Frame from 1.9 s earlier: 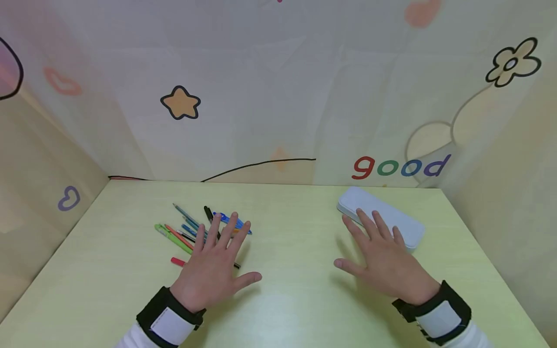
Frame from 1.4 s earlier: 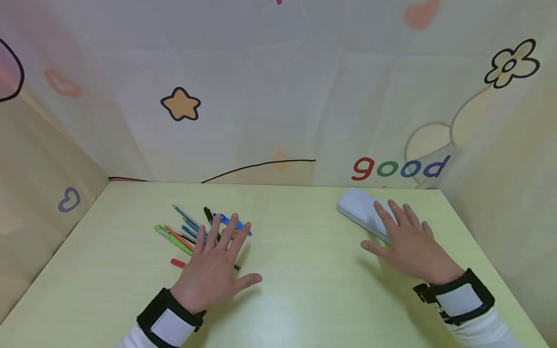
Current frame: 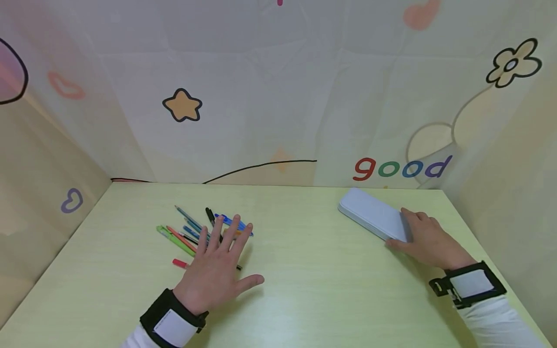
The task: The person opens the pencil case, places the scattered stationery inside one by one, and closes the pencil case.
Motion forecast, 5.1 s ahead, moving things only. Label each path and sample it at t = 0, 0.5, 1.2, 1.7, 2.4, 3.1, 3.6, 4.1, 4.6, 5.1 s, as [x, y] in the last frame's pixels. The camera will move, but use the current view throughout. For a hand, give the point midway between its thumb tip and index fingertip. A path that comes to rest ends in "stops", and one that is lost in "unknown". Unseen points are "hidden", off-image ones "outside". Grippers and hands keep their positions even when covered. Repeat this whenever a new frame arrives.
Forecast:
pale blue plastic pencil case: [381, 218] [379, 219] [365, 224] [352, 228] [335, 235] [317, 243] [308, 245] stops
right hand: [390, 224] [389, 224] [377, 228] [367, 230] [354, 235] [336, 240] [327, 242] stops

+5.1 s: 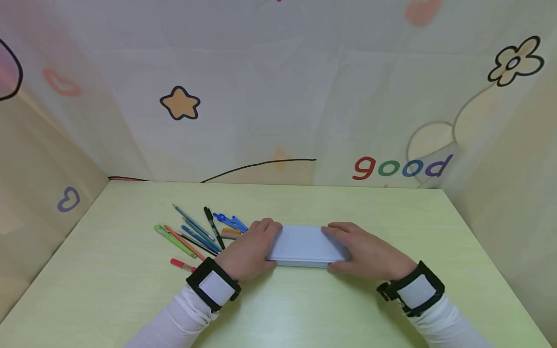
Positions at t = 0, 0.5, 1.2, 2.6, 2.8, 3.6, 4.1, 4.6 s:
pale blue plastic pencil case: [307, 246] [308, 246] [308, 246] [307, 233] stops
left hand: [283, 241] [284, 240] [276, 233] [274, 250] stops
right hand: [327, 244] [329, 242] [333, 235] [342, 207] [342, 210] [341, 214] [341, 215] [348, 224]

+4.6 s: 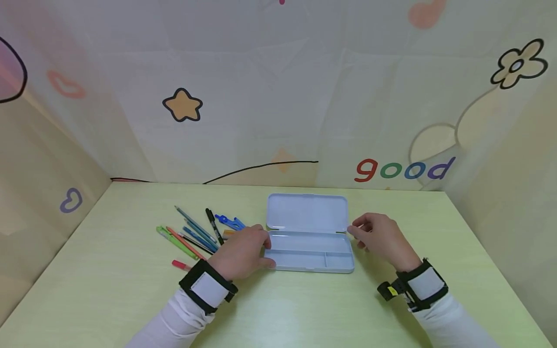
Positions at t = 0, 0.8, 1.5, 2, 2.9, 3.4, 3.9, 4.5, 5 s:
red pen: [180, 265] [180, 265] [180, 265] [180, 265] [180, 265] [200, 273] [200, 274] [205, 267] [215, 259]
left hand: [276, 254] [277, 254] [270, 246] [242, 242] [203, 266] [202, 267] [203, 268] [206, 263] [215, 256]
right hand: [349, 227] [350, 251] stops

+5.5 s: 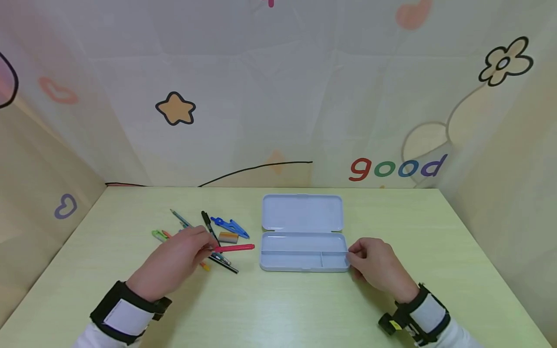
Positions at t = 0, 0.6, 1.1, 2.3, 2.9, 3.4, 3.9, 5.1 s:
red pen: [225, 249] [244, 234] [266, 224] [302, 225] [309, 233] [312, 239] stops
left hand: [222, 249] [240, 237] [259, 226] [294, 226] [302, 232] [303, 235] stops

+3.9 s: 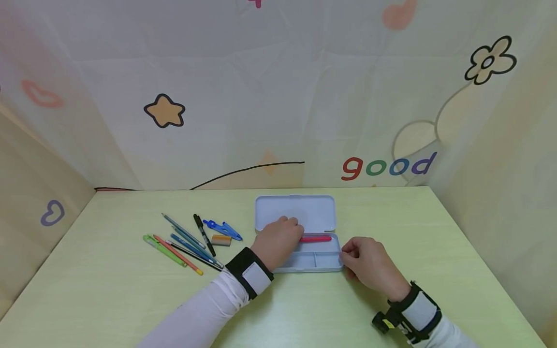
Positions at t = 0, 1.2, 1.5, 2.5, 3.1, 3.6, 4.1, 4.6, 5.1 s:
left hand: [299, 234] [299, 235] [297, 235] [279, 235] [258, 238] [233, 239] [206, 242] [191, 241] [176, 244]

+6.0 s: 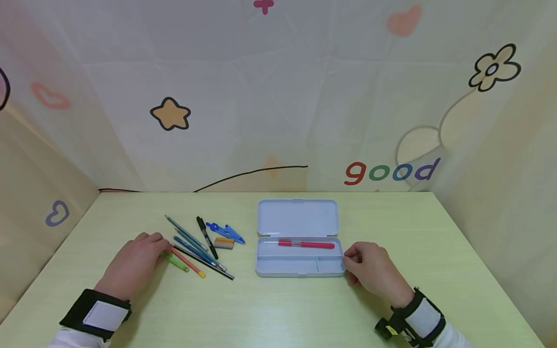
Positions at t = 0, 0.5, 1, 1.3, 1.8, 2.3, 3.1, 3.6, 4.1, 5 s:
light green pen: [172, 259] [169, 261] [171, 260] [176, 256] [188, 249] [208, 241] [235, 236] [251, 236] [270, 235] [299, 241]
left hand: [179, 249] [178, 254] [175, 250] [179, 247] [191, 245] [206, 238] [230, 236] [244, 233] [261, 234] [291, 240]

